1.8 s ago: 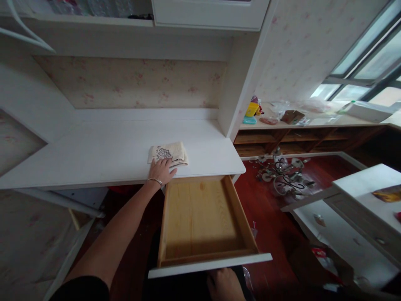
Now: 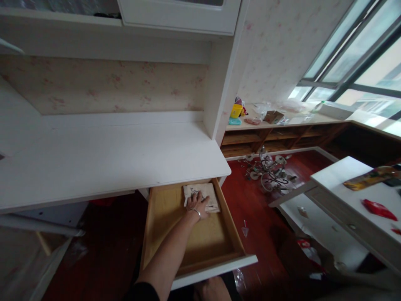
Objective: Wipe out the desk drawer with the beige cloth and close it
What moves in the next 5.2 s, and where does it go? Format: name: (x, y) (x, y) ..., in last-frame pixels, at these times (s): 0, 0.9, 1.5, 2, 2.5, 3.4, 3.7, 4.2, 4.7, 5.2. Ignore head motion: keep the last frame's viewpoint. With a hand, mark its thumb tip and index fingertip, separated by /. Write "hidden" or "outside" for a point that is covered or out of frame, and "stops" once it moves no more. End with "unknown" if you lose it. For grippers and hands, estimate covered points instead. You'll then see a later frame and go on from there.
beige patterned cloth: (201, 197) (186, 237) (172, 207) (193, 196) (206, 227) (172, 226) (173, 202) (201, 199) (201, 232) (173, 235)
left hand: (211, 217)/(209, 198) (189, 257)/(193, 248) (174, 219)/(177, 211) (200, 207)/(203, 200) (211, 245)/(215, 244) (171, 236)/(171, 242) (172, 213)/(176, 208) (208, 214)/(211, 209) (202, 257)/(206, 254) (168, 252)/(173, 245)

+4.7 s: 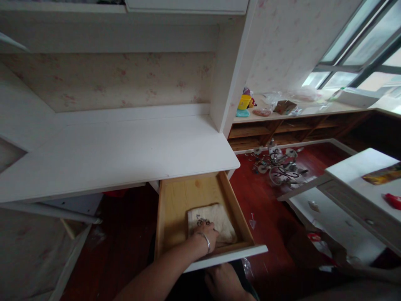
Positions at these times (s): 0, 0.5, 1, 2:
beige patterned cloth: (211, 223) (183, 225) (188, 191) (190, 227)
left hand: (212, 246)/(216, 243) (180, 241)/(184, 234) (190, 201)/(194, 194) (187, 246)/(192, 242)

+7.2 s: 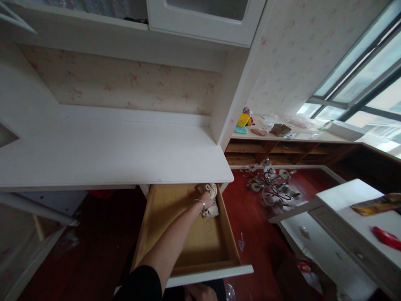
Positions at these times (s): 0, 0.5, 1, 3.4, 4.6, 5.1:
beige patterned cloth: (209, 200) (226, 242) hidden (215, 209) (157, 220) (172, 206)
left hand: (214, 205)/(213, 198) (211, 259)/(213, 254) unknown

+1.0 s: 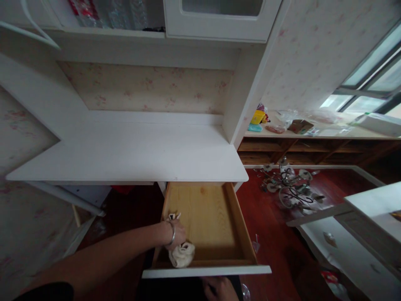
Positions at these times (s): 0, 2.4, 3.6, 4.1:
beige patterned cloth: hidden (230, 207) (174, 214) (188, 203)

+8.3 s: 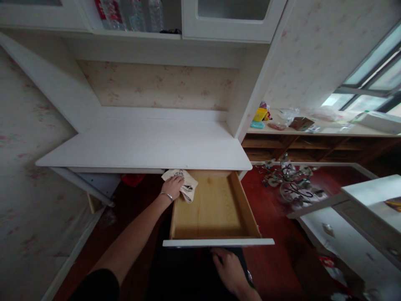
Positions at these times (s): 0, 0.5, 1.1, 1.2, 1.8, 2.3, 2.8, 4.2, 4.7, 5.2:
beige patterned cloth: (182, 182) (183, 189) (197, 231) (210, 233) (281, 213) (247, 197) (247, 196) (183, 186) (179, 191) (133, 217)
white-fronted wooden desk drawer: (212, 207) (212, 207) (212, 207) (212, 207) (212, 207) (212, 207) (212, 207) (212, 207) (213, 206) (210, 191)
left hand: (179, 188)/(185, 182) (178, 198)/(183, 191) (189, 239)/(190, 238) (200, 241)/(202, 238) (262, 222)/(267, 216) (247, 201)/(254, 203) (246, 205)/(254, 201) (177, 187)/(184, 187) (164, 189)/(168, 181) (138, 226)/(142, 214)
right hand: (216, 255)/(210, 252) (218, 259)/(211, 261) (217, 257)/(211, 256) (217, 257)/(211, 256) (218, 255)/(212, 255) (219, 256)/(211, 255) (219, 255)/(212, 256) (216, 252)/(209, 252) (215, 249)/(208, 248) (211, 215)/(207, 214)

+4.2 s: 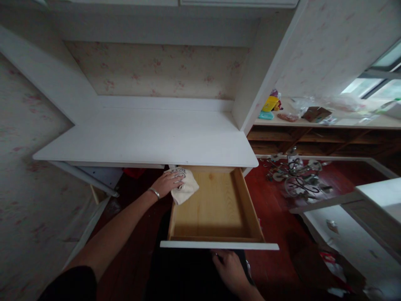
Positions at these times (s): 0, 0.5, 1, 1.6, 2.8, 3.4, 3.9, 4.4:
beige patterned cloth: (182, 184) (178, 191) (129, 217) (171, 222) hidden (228, 175) (195, 178) (210, 170)
white-fronted wooden desk drawer: (213, 207) (214, 205) (211, 189) (210, 176) (209, 172) stops
left hand: (176, 185)/(184, 185) (161, 189)/(166, 180) (134, 227)/(139, 214) (171, 228)/(171, 219) unknown
right hand: (215, 254)/(209, 253) (214, 251)/(208, 248) (212, 214)/(207, 212) (209, 180)/(206, 179) (250, 164)/(249, 163) stops

